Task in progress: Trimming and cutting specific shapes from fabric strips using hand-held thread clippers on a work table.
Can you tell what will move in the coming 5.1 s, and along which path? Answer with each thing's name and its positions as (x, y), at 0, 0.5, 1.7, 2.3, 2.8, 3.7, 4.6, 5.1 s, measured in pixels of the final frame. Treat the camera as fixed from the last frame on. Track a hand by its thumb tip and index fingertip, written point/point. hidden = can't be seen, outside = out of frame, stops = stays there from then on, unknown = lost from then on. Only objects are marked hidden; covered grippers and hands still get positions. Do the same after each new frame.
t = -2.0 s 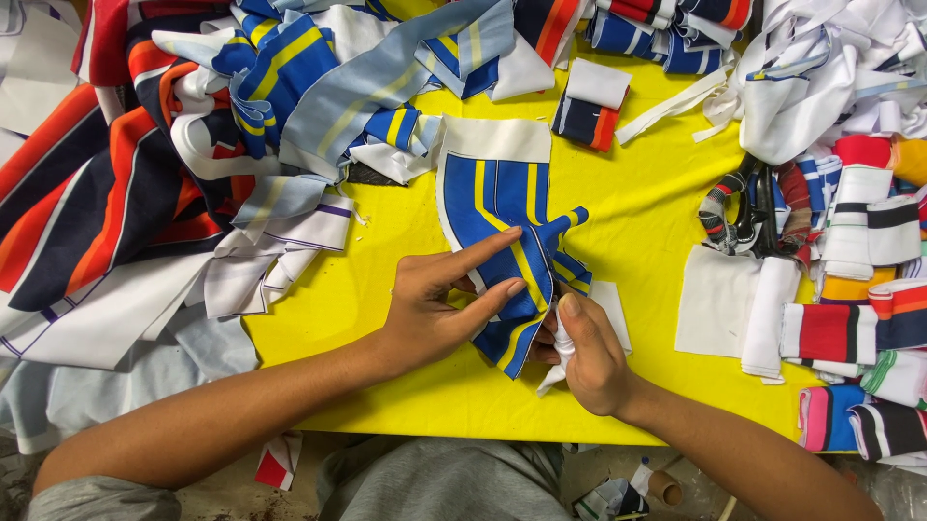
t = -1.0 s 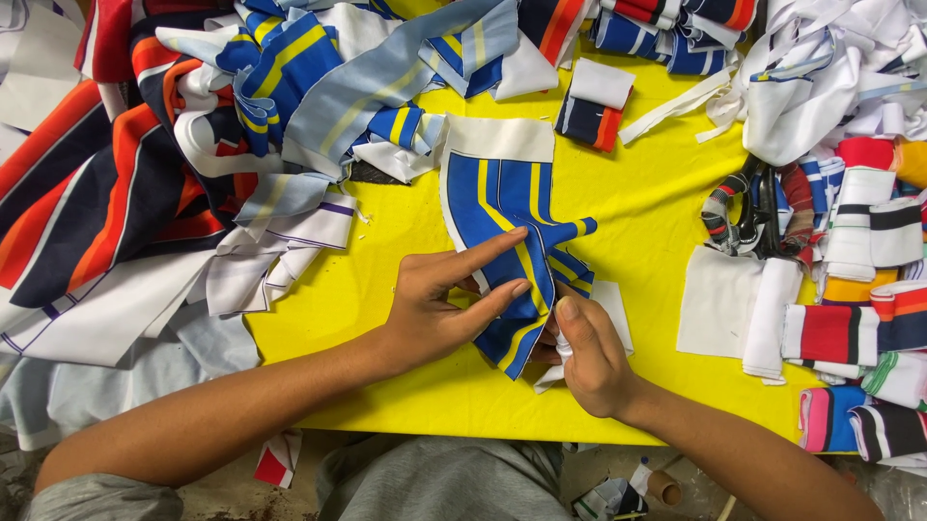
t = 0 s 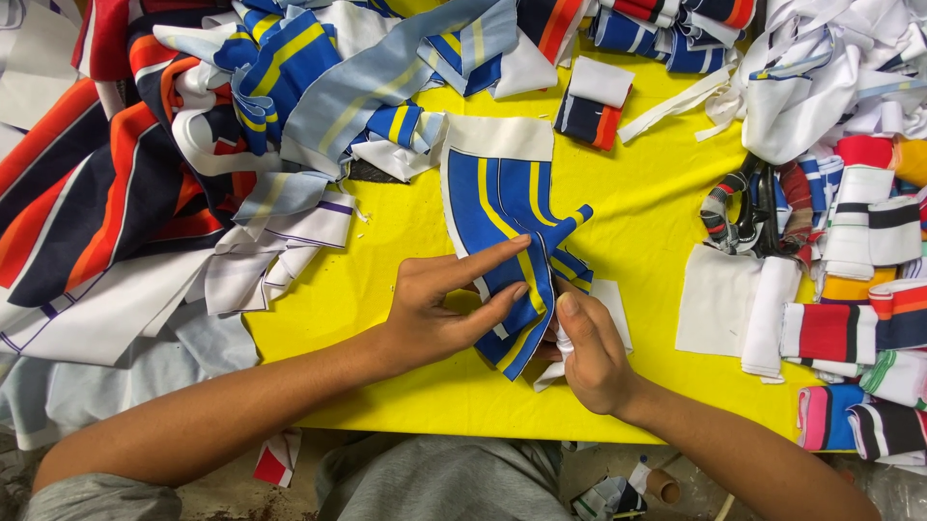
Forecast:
blue fabric strip with yellow stripes and white border: (510, 237) (512, 239) (514, 241) (517, 244) (514, 250) (510, 265) stops
left hand: (516, 293)/(526, 242) (520, 301)/(537, 250) (524, 306)/(539, 253) (525, 314)/(540, 259) (523, 287)/(528, 231) (523, 294)/(530, 239) (526, 301)/(532, 242) (525, 309)/(531, 247)
right hand: (570, 310)/(525, 315) (570, 298)/(521, 330) (571, 296)/(529, 332) (568, 299)/(533, 331) (570, 302)/(545, 340) (551, 311)/(531, 354) stops

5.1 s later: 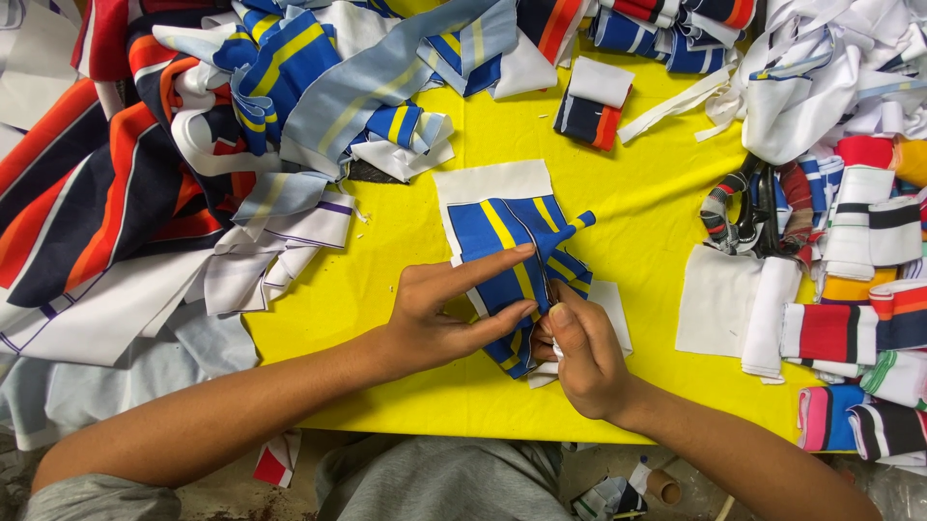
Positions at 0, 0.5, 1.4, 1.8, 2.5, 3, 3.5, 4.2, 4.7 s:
left hand: (525, 309)/(531, 247) (527, 313)/(532, 249) (502, 270)/(518, 234) (506, 286)/(493, 213) (512, 290)/(499, 215) (491, 273)/(475, 207) (514, 281)/(506, 213) (503, 269)/(498, 197) (529, 306)/(522, 208)
right hand: (551, 317)/(534, 348) (553, 317)/(534, 350) (550, 302)/(536, 348) (550, 306)/(545, 352) (544, 308)/(547, 360) (542, 298)/(532, 353) (552, 298)/(549, 348) (543, 304)/(530, 350) (558, 302)/(541, 342)

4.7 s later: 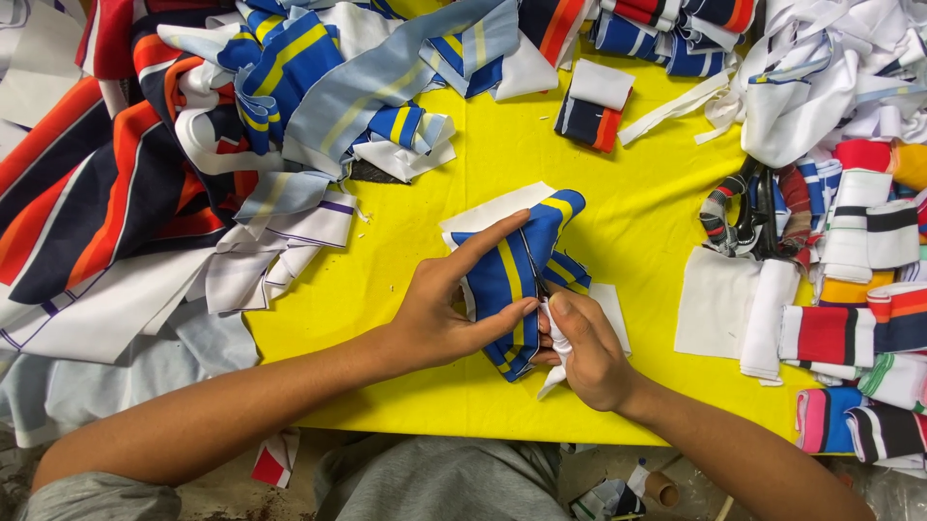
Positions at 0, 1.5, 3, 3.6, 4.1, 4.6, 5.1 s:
left hand: (528, 304)/(521, 207) (516, 300)/(516, 219) (507, 279)/(503, 213) (505, 287)/(497, 220) (513, 295)/(501, 222) (513, 297)/(500, 221) (514, 304)/(501, 226)

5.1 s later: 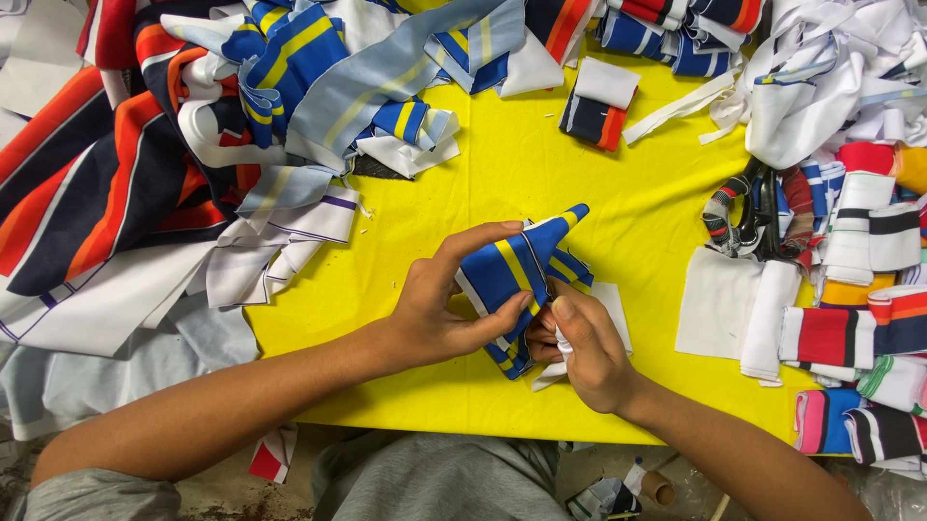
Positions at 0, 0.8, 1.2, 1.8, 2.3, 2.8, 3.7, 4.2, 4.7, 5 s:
left hand: (517, 302)/(507, 223) (522, 309)/(511, 223) (524, 312)/(515, 223) (527, 318)/(522, 226) (528, 318)/(523, 221) (497, 263)/(487, 201) (505, 287)/(482, 205) (502, 290)/(478, 209) (506, 297)/(484, 217) (509, 306)/(488, 226)

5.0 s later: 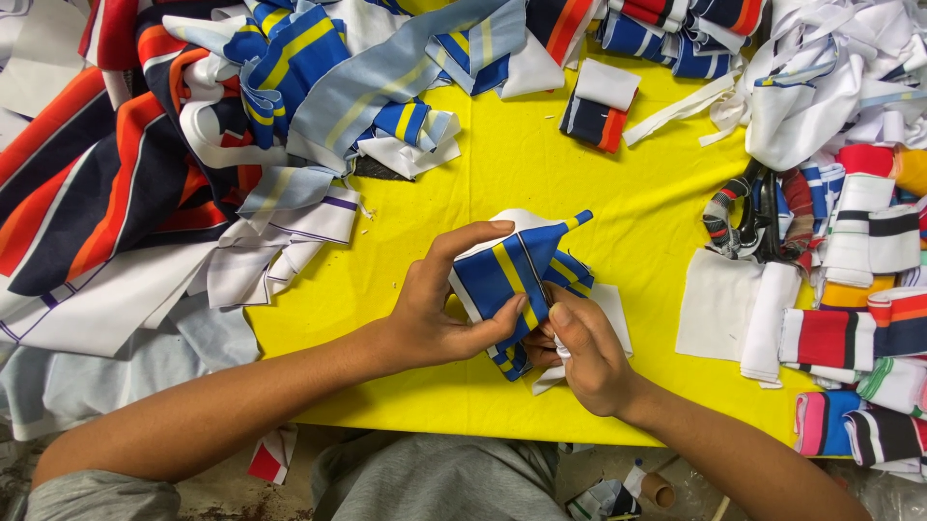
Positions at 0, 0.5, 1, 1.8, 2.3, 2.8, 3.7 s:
left hand: (509, 306)/(488, 226) (509, 306)/(489, 223) (515, 314)/(498, 231) (499, 271)/(477, 204) (511, 293)/(485, 210) (508, 291)/(483, 206) (527, 305)/(494, 223)
right hand: (548, 313)/(546, 360) (550, 312)/(549, 355) (551, 309)/(541, 350) (552, 306)/(550, 356) (553, 309)/(547, 353) (550, 308)/(536, 343) (547, 317)/(526, 328)

